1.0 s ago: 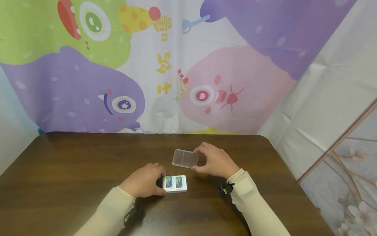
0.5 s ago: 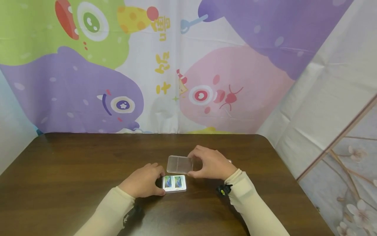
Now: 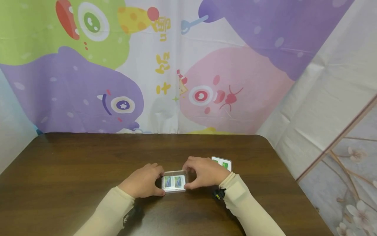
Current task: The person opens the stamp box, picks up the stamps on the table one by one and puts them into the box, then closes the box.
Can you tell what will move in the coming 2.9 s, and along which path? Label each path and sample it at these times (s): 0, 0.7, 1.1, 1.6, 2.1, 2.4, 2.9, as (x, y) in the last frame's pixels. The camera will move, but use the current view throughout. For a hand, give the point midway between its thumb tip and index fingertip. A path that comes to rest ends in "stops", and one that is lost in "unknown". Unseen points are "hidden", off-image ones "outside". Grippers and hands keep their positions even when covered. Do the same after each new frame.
right hand: (182, 177) (181, 180) (181, 180) (181, 179) (181, 181) (193, 168) (216, 164)

